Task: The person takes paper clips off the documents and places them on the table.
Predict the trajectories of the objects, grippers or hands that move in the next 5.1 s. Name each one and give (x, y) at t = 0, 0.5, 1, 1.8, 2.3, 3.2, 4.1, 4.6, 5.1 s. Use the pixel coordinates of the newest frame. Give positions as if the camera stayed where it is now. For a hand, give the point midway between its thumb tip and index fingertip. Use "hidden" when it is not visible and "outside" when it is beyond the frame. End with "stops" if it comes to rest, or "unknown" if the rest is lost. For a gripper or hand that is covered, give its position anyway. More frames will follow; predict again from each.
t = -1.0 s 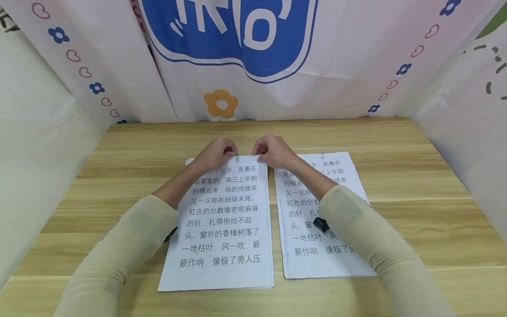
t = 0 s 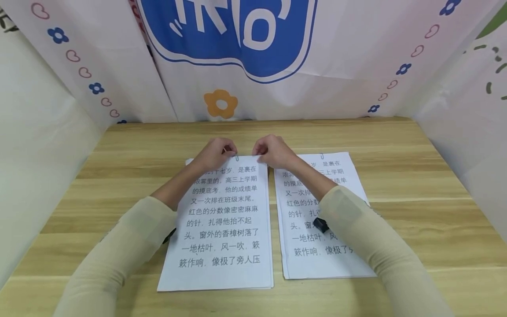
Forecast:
green paper clip: (237, 158) (237, 158) (236, 156) (236, 156) (237, 153) (235, 149) stops

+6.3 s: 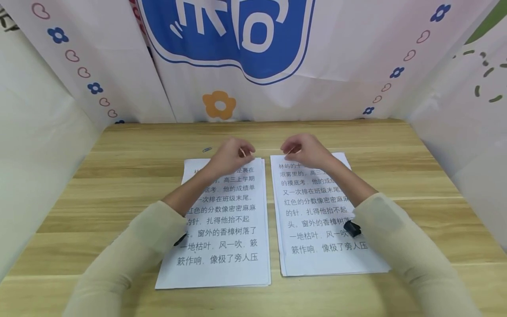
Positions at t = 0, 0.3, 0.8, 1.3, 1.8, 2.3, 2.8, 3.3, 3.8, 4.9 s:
left hand: (247, 155) (256, 157) (265, 158) (269, 158) (271, 159) (270, 160) (270, 159) (273, 155) stops
right hand: (277, 155) (291, 154) (307, 150) (321, 149) (323, 156) (323, 157) (325, 153) (329, 152) (318, 145) (284, 150)

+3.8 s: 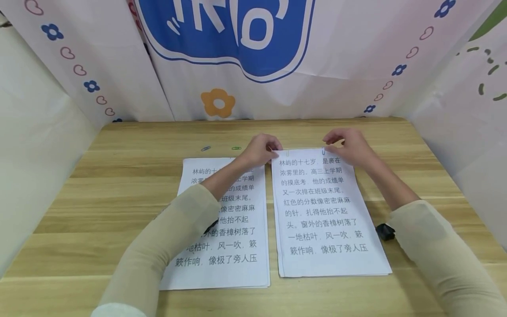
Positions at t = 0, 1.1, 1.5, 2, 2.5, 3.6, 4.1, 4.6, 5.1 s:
right hand: (318, 145) (284, 150) stops

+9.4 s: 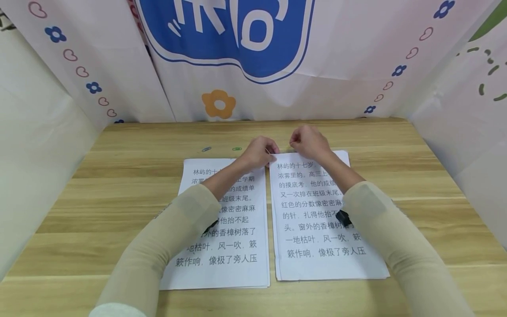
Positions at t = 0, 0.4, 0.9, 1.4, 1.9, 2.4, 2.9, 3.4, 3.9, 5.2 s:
right hand: (285, 144) (285, 145) (285, 146) (287, 147) (287, 147) (290, 146) (298, 146) (309, 146) (315, 147) (313, 152)

